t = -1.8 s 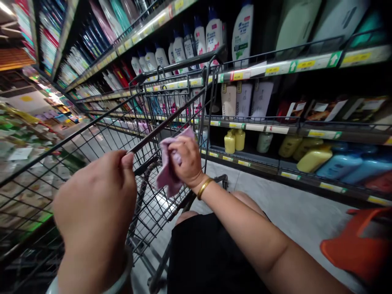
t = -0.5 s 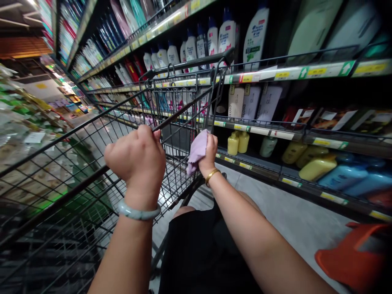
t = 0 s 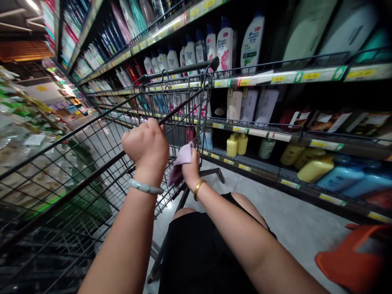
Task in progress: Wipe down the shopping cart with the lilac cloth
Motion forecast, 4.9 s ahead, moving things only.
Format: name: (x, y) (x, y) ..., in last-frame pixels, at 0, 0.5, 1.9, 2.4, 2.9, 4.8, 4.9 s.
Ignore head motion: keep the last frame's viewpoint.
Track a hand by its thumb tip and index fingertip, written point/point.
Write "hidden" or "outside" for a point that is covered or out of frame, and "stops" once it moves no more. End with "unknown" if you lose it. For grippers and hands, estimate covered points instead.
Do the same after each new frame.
lilac cloth: (181, 163) (158, 163) (156, 180) (155, 185) (149, 179) hidden (177, 155)
black wire shopping cart: (119, 159) (119, 157) (107, 155) (114, 157) (120, 158) (113, 162) (112, 161)
left hand: (161, 126)/(155, 129) (129, 150)/(125, 153) (129, 137)/(126, 148) unknown
right hand: (183, 154)/(185, 148) (161, 154)/(161, 151) (153, 169)/(153, 167) (154, 170)/(153, 168) (146, 157)/(146, 157) unknown

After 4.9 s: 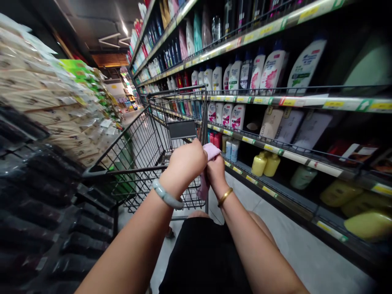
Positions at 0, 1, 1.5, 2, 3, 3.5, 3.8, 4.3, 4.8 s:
lilac cloth: (208, 158) (220, 176) (221, 166) (224, 164) (236, 159) (241, 159) (237, 160) (238, 155) (235, 155)
black wire shopping cart: (162, 151) (167, 150) (173, 149) (170, 151) (180, 148) (185, 147) (191, 147) (190, 146) (191, 141)
left hand: (200, 150)/(197, 148) (223, 143)/(213, 149) (223, 151)/(206, 158) (225, 150)/(208, 156) (240, 141)/(223, 149) (246, 136)/(232, 139) (229, 139)/(216, 146) (214, 148)/(201, 157) (215, 147)/(201, 158)
right hand: (205, 154)/(204, 150) (220, 147)/(220, 154) (229, 145)/(225, 148) (228, 146)/(228, 146) (247, 145)/(242, 145) (253, 144)/(249, 146) (249, 146)/(247, 149) (247, 145)/(248, 146) (245, 146)/(245, 144)

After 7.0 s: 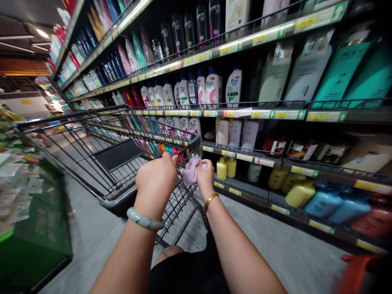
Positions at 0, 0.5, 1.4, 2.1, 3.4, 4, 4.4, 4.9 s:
lilac cloth: (191, 171) (186, 168) (178, 177) (175, 184) (178, 183) (182, 171) (185, 167) (189, 166)
black wire shopping cart: (122, 167) (120, 165) (120, 165) (111, 165) (118, 163) (114, 163) (122, 157) (119, 160)
left hand: (175, 159)/(166, 164) (174, 156)/(170, 158) (157, 170)/(146, 184) (169, 157)/(158, 170) (163, 168)/(159, 164) (162, 171)/(157, 170) (162, 171)/(155, 172) (175, 172)/(166, 174)
right hand: (197, 165)/(197, 163) (189, 162)/(190, 160) (182, 166)/(183, 165) (180, 170)/(181, 169) (184, 167)/(186, 169) (187, 157)/(188, 156) (189, 149)/(190, 150) (192, 151)/(194, 153)

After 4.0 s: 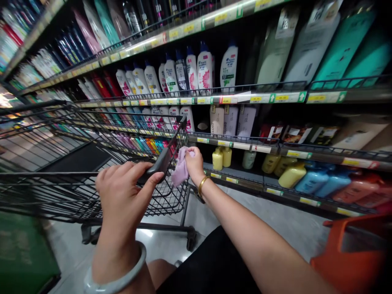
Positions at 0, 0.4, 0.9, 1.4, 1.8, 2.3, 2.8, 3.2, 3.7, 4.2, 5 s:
lilac cloth: (181, 167) (184, 162) (189, 160) (205, 163) (210, 169) (210, 178) (209, 182) (210, 183) (207, 172) (208, 167) (183, 167)
black wire shopping cart: (92, 167) (103, 159) (98, 164) (111, 171) (133, 163) (145, 169) (136, 175) (125, 182) (110, 185) (100, 188) (54, 201)
left hand: (162, 171)/(153, 169) (162, 171)/(152, 173) (179, 171)/(167, 173) (204, 160)/(193, 159) (200, 154)/(190, 153) (201, 155)/(193, 151) (199, 159)/(194, 150) (197, 159)/(194, 149) (183, 155)/(179, 157) (177, 154)/(179, 159) (151, 162)/(163, 159)
right hand: (185, 150)/(186, 150) (186, 142)/(187, 143) (190, 143)/(192, 145) (202, 147)/(205, 149) (205, 152)/(209, 153) (208, 161)/(208, 161) (209, 164)/(210, 166) (208, 165)/(210, 165) (214, 152)/(215, 153) (216, 156)/(217, 155) (186, 163)/(177, 158)

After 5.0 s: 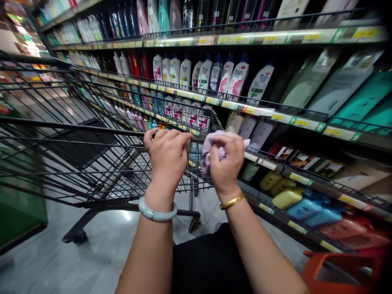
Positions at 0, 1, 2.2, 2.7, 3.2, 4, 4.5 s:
lilac cloth: (211, 150) (211, 169) (200, 165) (189, 173) (185, 178) (171, 140) (143, 175)
black wire shopping cart: (113, 143) (106, 150) (64, 152) (68, 155) (52, 162) (21, 179) (32, 175)
left hand: (187, 139)/(195, 140) (192, 140)/(194, 138) (174, 142)/(177, 145) (161, 146)/(148, 157) (163, 148)/(159, 156) (128, 149)/(120, 160) (132, 149)/(124, 162)
right hand: (214, 148)/(208, 142) (203, 182)/(200, 186) (186, 164)/(183, 165) (188, 142)/(178, 139) (160, 141)/(170, 139) (177, 143)/(173, 127) (146, 183)/(142, 175)

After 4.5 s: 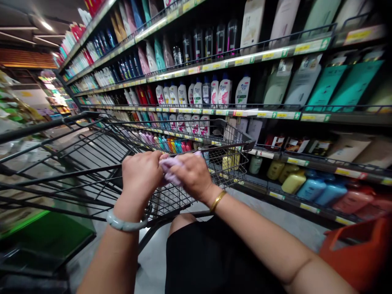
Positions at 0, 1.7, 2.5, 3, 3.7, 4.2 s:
lilac cloth: (173, 168) (199, 160) (215, 151) (204, 154) (211, 146) (200, 155)
black wire shopping cart: (129, 173) (165, 159) hidden hidden (171, 152) (164, 154)
right hand: (176, 172)/(172, 169) (199, 161)/(196, 158) (213, 155)/(214, 150) (207, 156)/(207, 152) (214, 150)/(215, 144) (200, 158)/(200, 152)

